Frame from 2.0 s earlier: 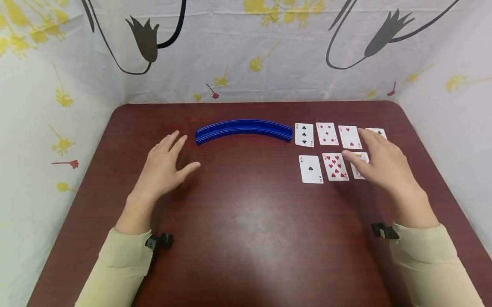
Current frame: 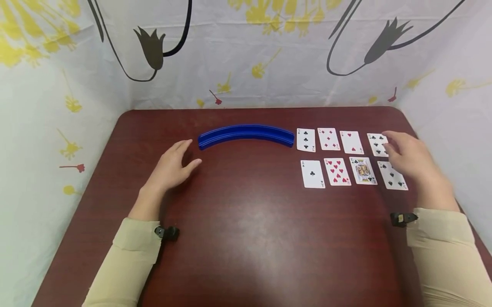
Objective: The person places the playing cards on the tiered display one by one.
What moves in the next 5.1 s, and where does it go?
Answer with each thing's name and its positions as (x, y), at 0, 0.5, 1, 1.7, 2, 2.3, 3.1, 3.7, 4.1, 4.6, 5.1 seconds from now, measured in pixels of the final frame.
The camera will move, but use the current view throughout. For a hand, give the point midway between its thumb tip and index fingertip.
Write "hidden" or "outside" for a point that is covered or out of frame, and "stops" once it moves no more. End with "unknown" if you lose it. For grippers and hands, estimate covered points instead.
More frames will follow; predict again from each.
left hand: (200, 150) (202, 148) (202, 144) stops

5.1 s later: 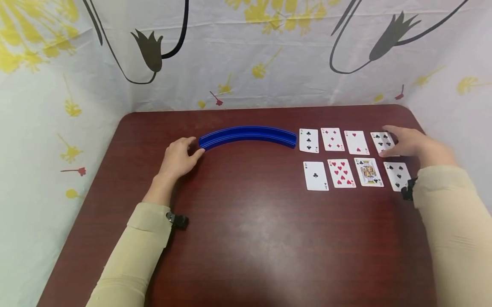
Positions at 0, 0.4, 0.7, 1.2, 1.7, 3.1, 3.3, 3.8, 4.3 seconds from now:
six of clubs playing card: (384, 143) (390, 145) (392, 143) (397, 134) (397, 127) (364, 112) (357, 111) (339, 111) (321, 110)
right hand: (388, 141) (394, 137) (401, 133) (412, 124) (413, 118) (380, 103) (373, 102) (353, 102) (334, 100)

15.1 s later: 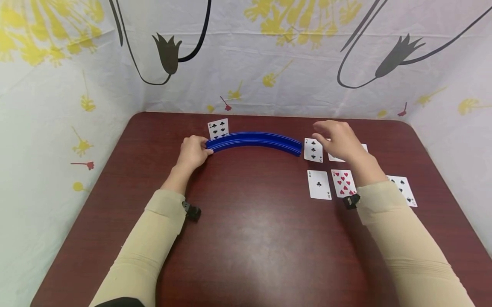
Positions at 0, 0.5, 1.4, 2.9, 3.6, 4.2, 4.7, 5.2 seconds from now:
right hand: (319, 130) (329, 134) (346, 137) (377, 152) (391, 167) (400, 189) stops

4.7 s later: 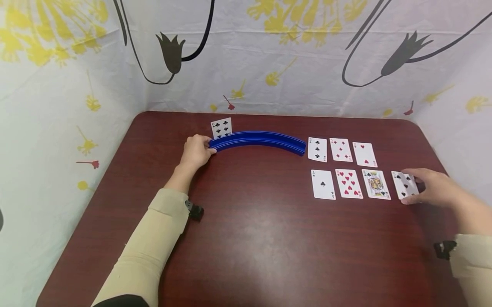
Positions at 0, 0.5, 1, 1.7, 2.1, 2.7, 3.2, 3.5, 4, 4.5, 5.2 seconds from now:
five of spades playing card: (405, 186) (407, 187) (412, 185) (411, 174) (400, 162) (379, 153) (364, 148) (357, 147) (343, 143) (329, 141) (314, 139)
right hand: (407, 188) (408, 186) (418, 178) (428, 165) (419, 154) (397, 145) (380, 140) (371, 138) (356, 135) (340, 133) (324, 130)

